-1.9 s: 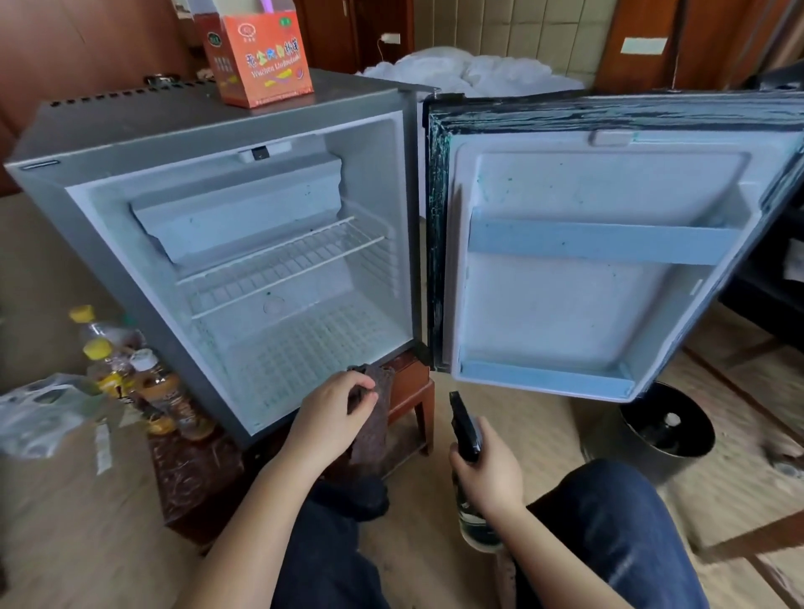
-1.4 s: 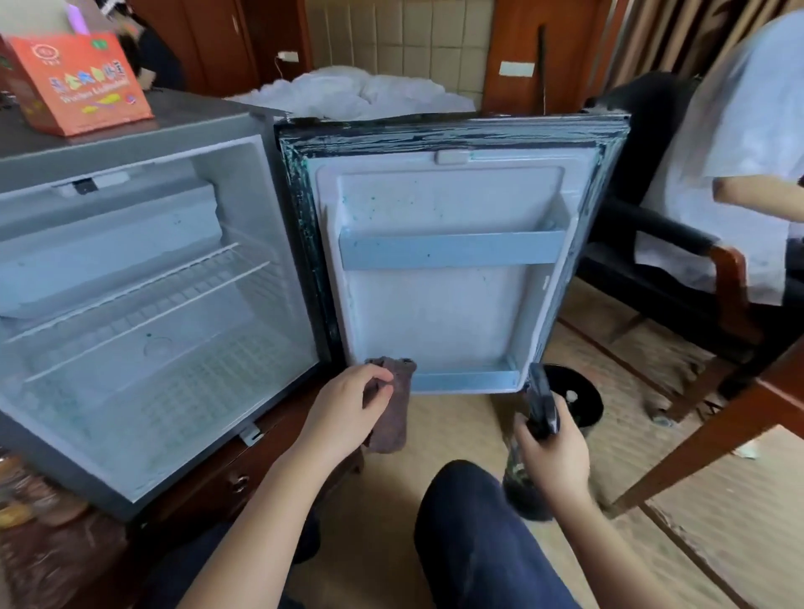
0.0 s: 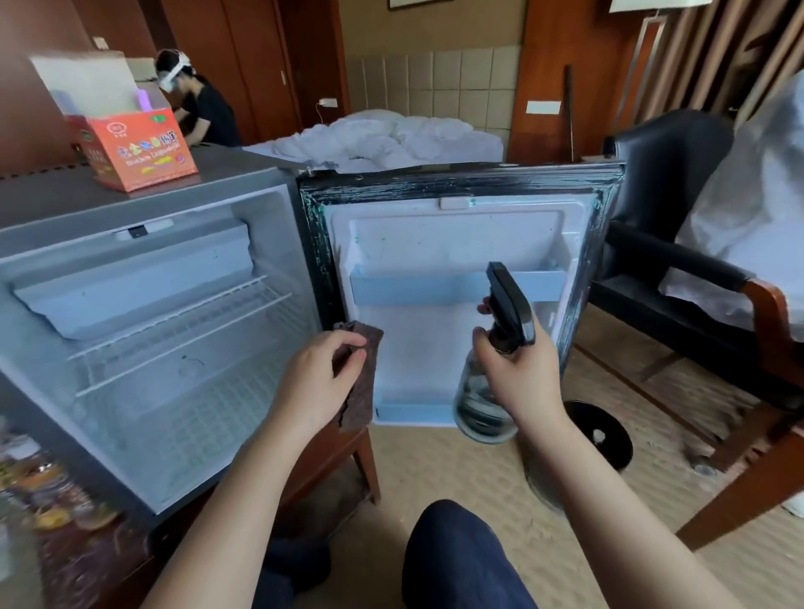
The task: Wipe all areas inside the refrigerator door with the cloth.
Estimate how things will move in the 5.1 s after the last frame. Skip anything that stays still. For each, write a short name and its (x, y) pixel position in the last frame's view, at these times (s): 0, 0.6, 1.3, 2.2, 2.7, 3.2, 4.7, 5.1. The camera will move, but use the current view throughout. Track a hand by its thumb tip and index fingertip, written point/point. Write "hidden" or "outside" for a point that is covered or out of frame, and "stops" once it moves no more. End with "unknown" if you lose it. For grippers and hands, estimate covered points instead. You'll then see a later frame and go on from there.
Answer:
dark translucent spray bottle: (494, 373) (535, 547) (463, 436) (213, 413) (14, 315) outside hidden hidden
brown cleaning cloth: (361, 377) (358, 457) (349, 429) (184, 449) (36, 449) outside (561, 294) (454, 297)
left hand: (359, 348)/(365, 336) (354, 431)/(359, 416) (341, 405)/(347, 388) (248, 478)/(216, 415) (94, 407)/(40, 367) outside (381, 273)/(373, 278) (378, 271)/(375, 281)
right hand: (479, 331)/(481, 309) (513, 512)/(514, 492) (447, 404)/(451, 377) (159, 377)/(164, 346) outside/(42, 322) outside (560, 292)/(575, 285) (457, 290)/(459, 278)

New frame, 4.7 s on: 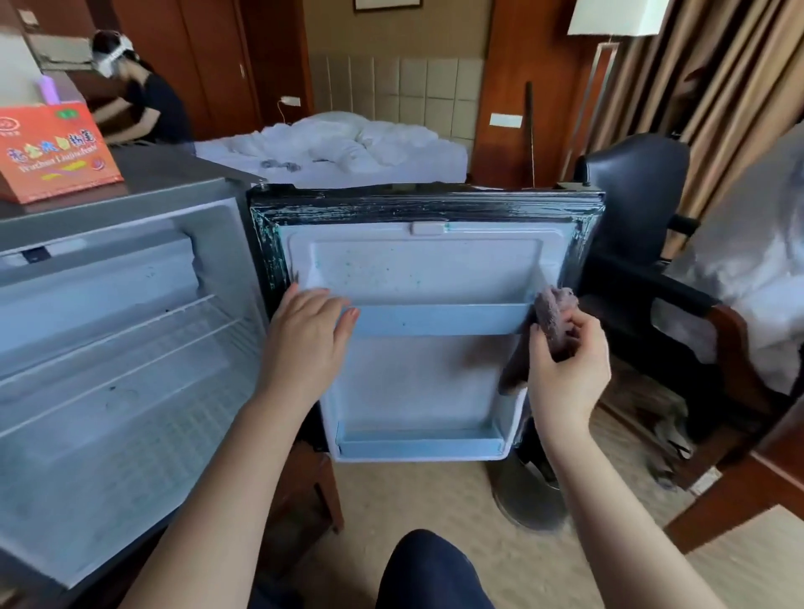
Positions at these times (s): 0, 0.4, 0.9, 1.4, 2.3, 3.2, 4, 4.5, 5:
brown cleaning cloth: (540, 330) (426, 332) (429, 326) (503, 336) (349, 329) (381, 336) (409, 333) (417, 335) (494, 324)
left hand: (345, 306)/(337, 308) (342, 303)/(338, 312) (338, 303)/(338, 315) (338, 305)/(343, 308) (308, 292)/(324, 281) (280, 315)/(296, 306) (256, 336)/(275, 330) (346, 317)/(355, 304) (380, 300)/(384, 310)
right hand: (540, 328)/(555, 321) (430, 323)/(432, 311) (441, 323)/(439, 312) (517, 329)/(522, 312) (360, 320)/(351, 296) (354, 338)/(361, 317) (396, 316)/(391, 306) (403, 322)/(398, 294) (491, 313)/(485, 287)

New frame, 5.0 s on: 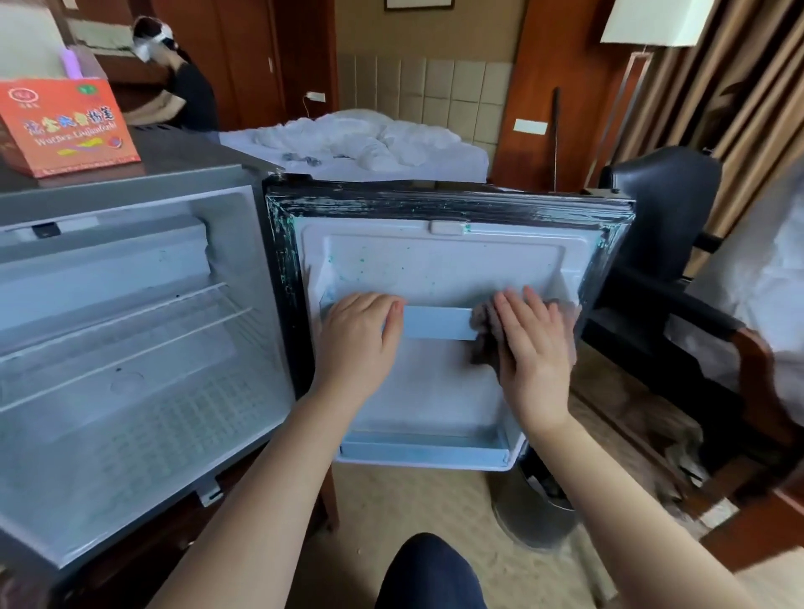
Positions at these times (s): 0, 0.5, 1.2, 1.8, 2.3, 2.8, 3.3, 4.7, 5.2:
brown cleaning cloth: (509, 333) (491, 341) (355, 325) (370, 320) (484, 335) (452, 330) (504, 344) (403, 334) (459, 337)
left hand: (391, 299)/(395, 310) (391, 302)/(391, 313) (278, 313)/(287, 300) (266, 337)/(276, 321) (378, 314)/(380, 298) (396, 298)/(394, 320) (395, 303)/(395, 316) (342, 326)/(357, 297) (340, 329)/(352, 300)
right hand: (506, 321)/(501, 293) (485, 318)/(487, 290) (332, 309)/(347, 299) (340, 295)/(363, 307) (481, 311)/(493, 300) (417, 299)/(436, 313) (487, 322)/(507, 303) (369, 313)/(408, 307) (443, 313)/(470, 310)

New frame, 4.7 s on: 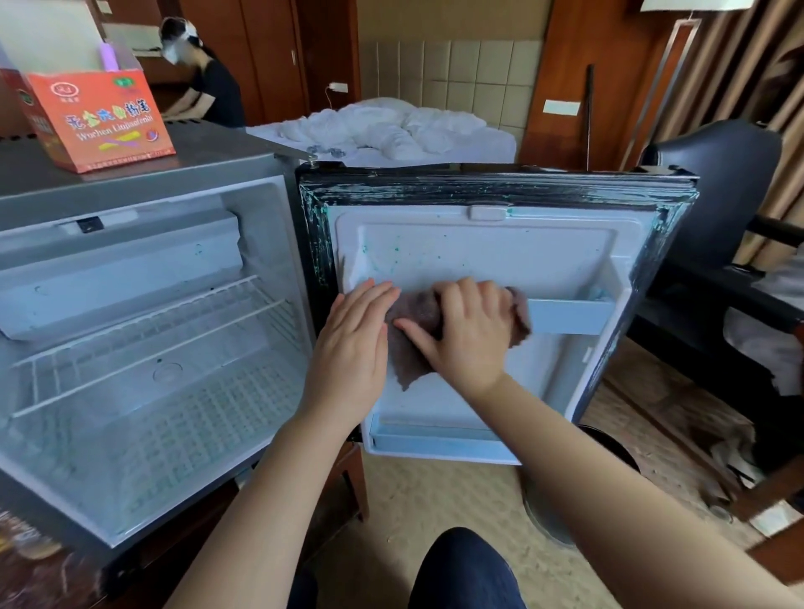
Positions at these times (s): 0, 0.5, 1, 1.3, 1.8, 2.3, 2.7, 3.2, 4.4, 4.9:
brown cleaning cloth: (440, 326) (499, 330) (411, 338) (408, 342) (500, 342) (518, 338) (547, 328) (389, 326) (497, 327) (581, 378)
left hand: (378, 318)/(392, 288) (376, 321)/(387, 291) (334, 326)/(346, 284) (325, 334)/(334, 291) (383, 335)/(390, 297) (404, 311)/(392, 301) (413, 305)/(403, 304) (326, 320)/(339, 298) (438, 313)/(446, 283) (449, 316)/(447, 307)
right hand: (404, 305)/(444, 298) (482, 304)/(510, 301) (397, 337)/(403, 317) (395, 333)/(404, 316) (478, 329)/(502, 315) (518, 304)/(511, 267) (530, 312)/(548, 303) (398, 338)/(390, 290) (497, 313)/(490, 292) (611, 384)/(596, 368)

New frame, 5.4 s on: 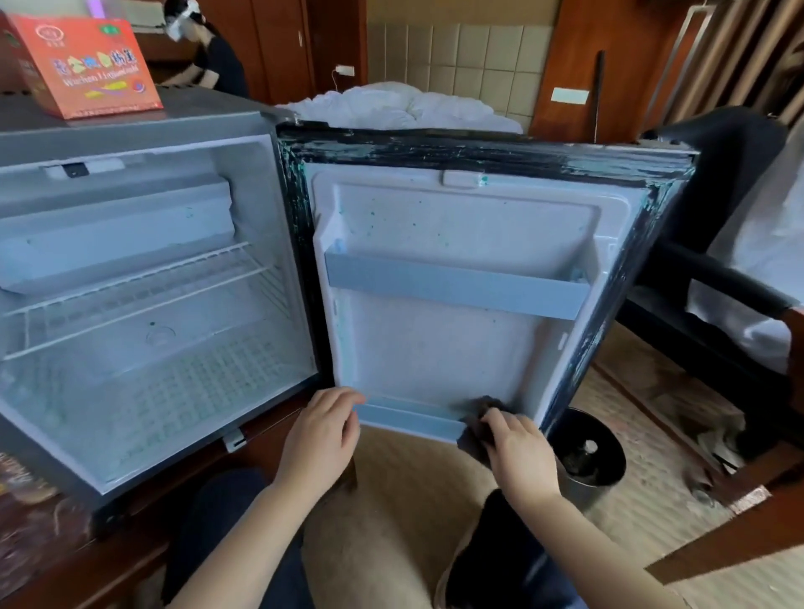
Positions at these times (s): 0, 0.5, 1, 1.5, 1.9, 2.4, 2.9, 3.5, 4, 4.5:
brown cleaning cloth: (482, 426) (440, 431) (380, 429) (448, 443) (358, 419) (451, 451) (361, 404) (454, 430) (373, 408) (450, 439)
left hand: (354, 411)/(365, 403) (339, 449)/(345, 434) (317, 436)/(322, 423) (314, 435)/(320, 424) (320, 429)/(327, 419) (342, 429)/(349, 400) (335, 420)/(344, 396) (336, 416)/(345, 399) stops
right hand: (488, 462)/(487, 435) (443, 428)/(441, 415) (385, 417)/(380, 405) (456, 441)/(455, 422) (351, 422)/(364, 414) (455, 435)/(458, 415) (362, 386)/(363, 375) (458, 415)/(466, 435) (350, 402)/(356, 419) (448, 416)/(456, 431)

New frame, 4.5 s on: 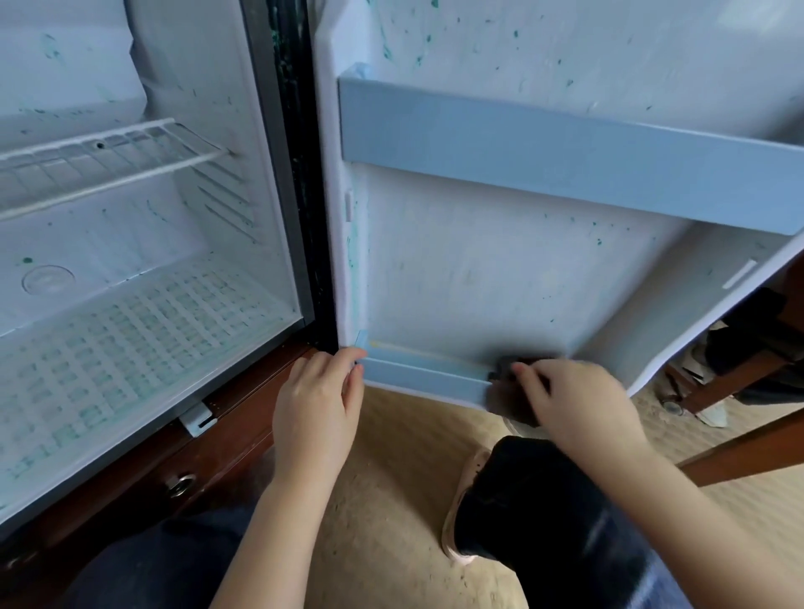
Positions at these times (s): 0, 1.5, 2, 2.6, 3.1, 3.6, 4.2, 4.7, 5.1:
brown cleaning cloth: (515, 389) (413, 364) (377, 331) (421, 358) (603, 390) (647, 346) (485, 389) (467, 373) (803, 79)
left hand: (352, 369)/(359, 356) (339, 369)/(361, 347) (329, 355)/(344, 346) (347, 361)/(354, 357) (533, 349)/(527, 337) (537, 131)/(535, 82) (481, 75)/(475, 75) (490, 85)/(479, 98) (469, 96)/(470, 99)
right hand: (514, 361)/(518, 378) (419, 344)/(419, 359) (401, 311)/(394, 307) (435, 369)/(433, 366) (623, 395)/(626, 362) (661, 361)/(687, 330) (499, 406)/(495, 401) (484, 371)/(465, 351) outside

